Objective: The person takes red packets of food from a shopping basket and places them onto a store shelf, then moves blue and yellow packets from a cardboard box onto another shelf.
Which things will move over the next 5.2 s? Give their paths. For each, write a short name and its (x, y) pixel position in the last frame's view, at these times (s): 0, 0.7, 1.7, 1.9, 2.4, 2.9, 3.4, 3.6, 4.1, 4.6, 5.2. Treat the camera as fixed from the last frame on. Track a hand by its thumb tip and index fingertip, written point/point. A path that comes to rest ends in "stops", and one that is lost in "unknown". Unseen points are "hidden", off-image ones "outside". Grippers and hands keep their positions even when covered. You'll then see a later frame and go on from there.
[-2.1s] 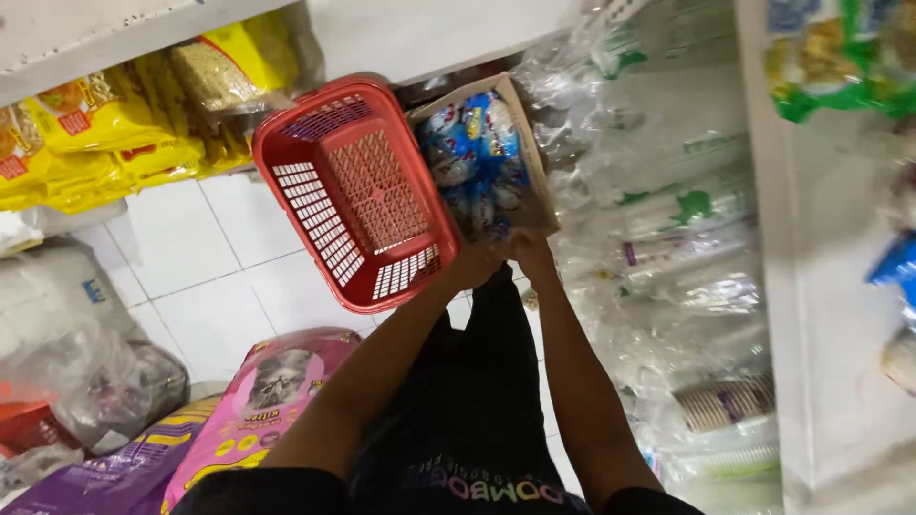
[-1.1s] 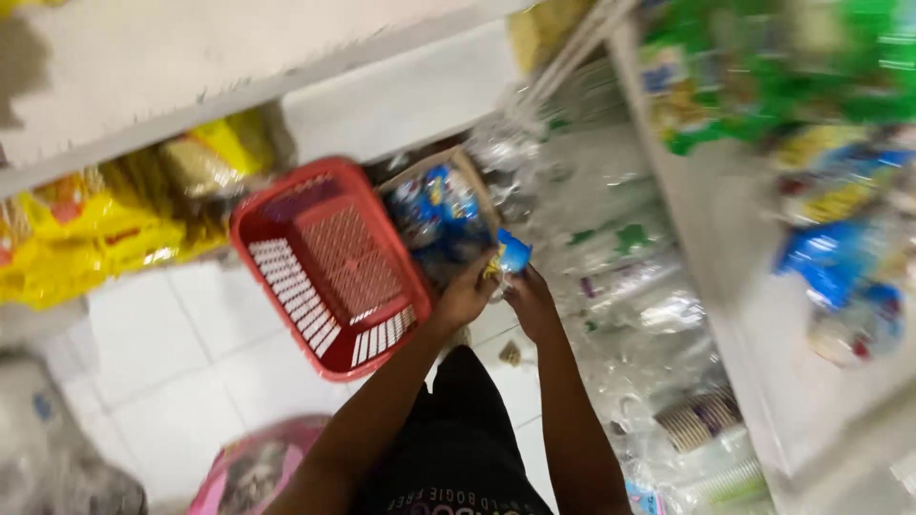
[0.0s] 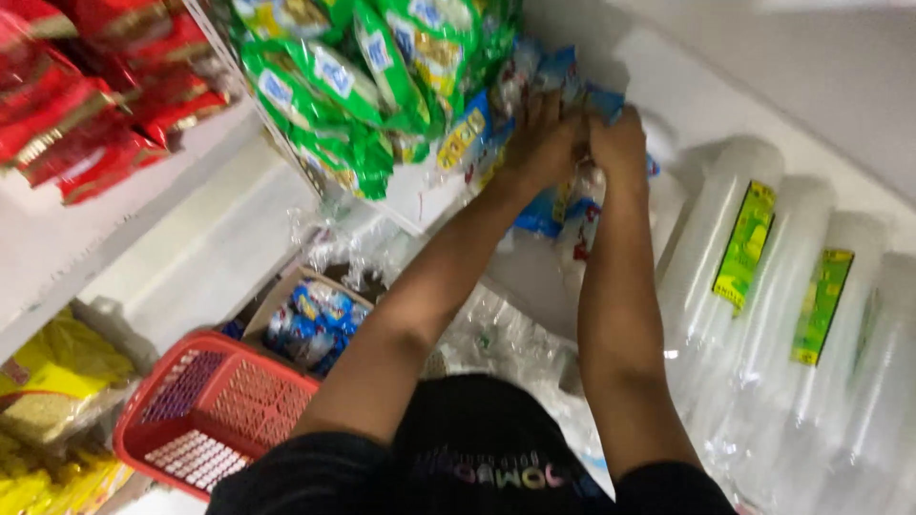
blue and yellow packet: hidden hidden (357, 357) (360, 342) (550, 213) (632, 130) (612, 159) stops
blue and yellow packet: hidden hidden hidden hidden hidden hidden hidden hidden (317, 329) (348, 349) (425, 366)
left hand: (584, 157)/(586, 112) (377, 369)/(383, 358) (373, 366)/(362, 357) (362, 350)/(337, 331) (536, 242)/(527, 179) (620, 166)/(620, 149) (440, 279)/(430, 254) (358, 327)/(348, 314) (346, 366)/(343, 363) (364, 367)/(360, 364) (422, 393)/(412, 355)
right hand: (595, 114)/(623, 104) (387, 385)/(379, 379) (363, 363)/(357, 348) (377, 345)/(373, 346) (564, 248)/(562, 222) (631, 153)/(645, 144) (444, 238)/(443, 220) (351, 320)/(350, 314) (323, 344)/(322, 317) (351, 350)/(352, 333) (442, 367)/(449, 350)

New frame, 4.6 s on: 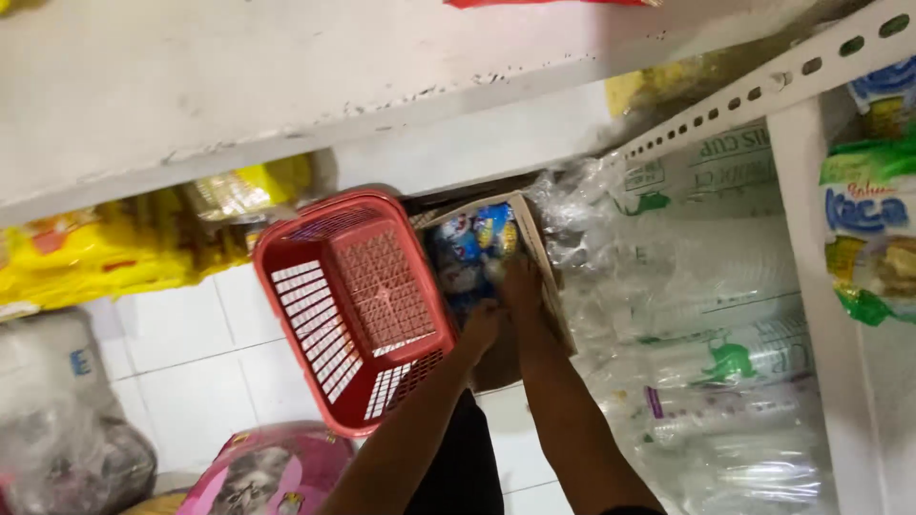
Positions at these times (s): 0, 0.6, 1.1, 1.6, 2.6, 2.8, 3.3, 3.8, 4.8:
blue and yellow packet: (499, 257) (641, 452) outside outside outside outside outside outside hidden
blue and yellow packet: hidden hidden hidden hidden hidden (474, 260) (598, 443) outside outside
left hand: (506, 296)/(503, 287) (625, 494)/(654, 451) outside outside (492, 317)/(486, 304) (496, 319)/(487, 304) (606, 499)/(622, 429) outside (552, 368)/(551, 349)
right hand: (502, 262)/(515, 243) (652, 458)/(671, 439) outside outside (464, 260)/(461, 244) (468, 268)/(470, 250) (614, 439)/(617, 414) outside (574, 404)/(565, 395)

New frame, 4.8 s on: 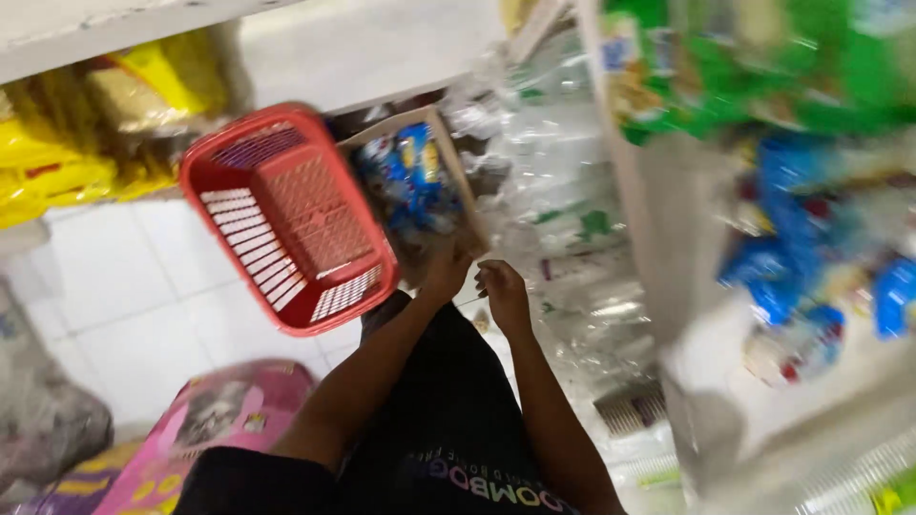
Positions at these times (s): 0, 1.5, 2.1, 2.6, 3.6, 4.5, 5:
blue and yellow packet: hidden (552, 278) (895, 229) (803, 251) stops
blue and yellow packet: hidden hidden hidden hidden (442, 207) (735, 265) outside
left hand: (472, 257)/(470, 242) (551, 310)/(577, 266) (861, 294)/outside (548, 264)/(558, 249) (447, 227)/(448, 217) (726, 358)/(790, 319) outside
right hand: (486, 270)/(479, 266) (567, 306)/(606, 283) (885, 282)/outside (630, 301)/(629, 289) (446, 188)/(450, 184) (769, 343)/(868, 348) outside

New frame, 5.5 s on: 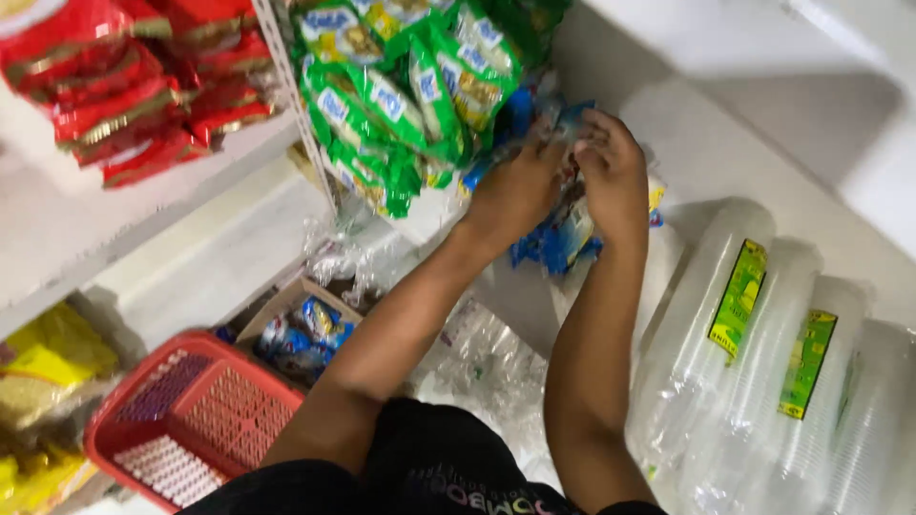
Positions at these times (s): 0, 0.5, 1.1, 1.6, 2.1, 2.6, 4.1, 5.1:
blue and yellow packet: (570, 132) hidden hidden hidden (550, 168) hidden hidden hidden
blue and yellow packet: hidden hidden hidden (322, 395) (368, 395) (477, 360) (537, 148) (537, 148)
left hand: (551, 182)/(551, 153) (358, 419)/(359, 410) (338, 398)/(337, 394) (333, 405)/(330, 401) (353, 414)/(348, 406) (456, 397)/(461, 353) (391, 331)/(391, 313) (306, 365)/(304, 349)
right hand: (580, 147)/(585, 119) (378, 412)/(374, 406) (346, 397)/(348, 388) (364, 429)/(366, 424) (388, 461)/(399, 438) (472, 386)/(504, 354) (425, 310)/(421, 294) (362, 395)/(361, 393)

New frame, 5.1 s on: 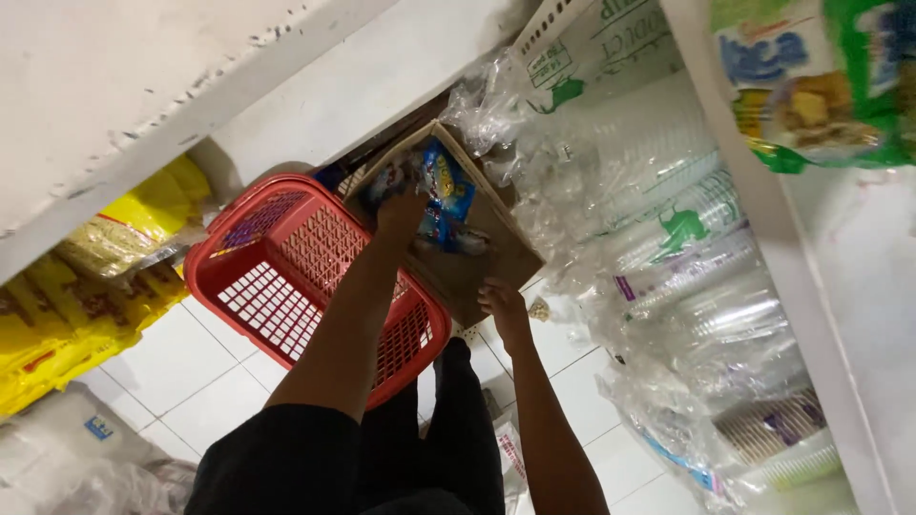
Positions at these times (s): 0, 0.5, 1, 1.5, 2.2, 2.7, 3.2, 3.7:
blue and yellow packet: (399, 183) (510, 341) outside outside outside hidden hidden hidden
blue and yellow packet: hidden hidden hidden hidden hidden (393, 274) (413, 236) (468, 280)
left hand: (420, 218)/(418, 195) (504, 380)/(501, 349) (783, 488)/(870, 497) outside (550, 382)/(555, 353) (442, 327)/(442, 312) (430, 248)/(421, 233) (454, 272)/(469, 281)
right hand: (490, 288)/(487, 279) (533, 335)/(534, 298) (839, 463)/outside outside outside (547, 381)/(540, 384) (499, 348)/(493, 341) (527, 370)/(533, 343)

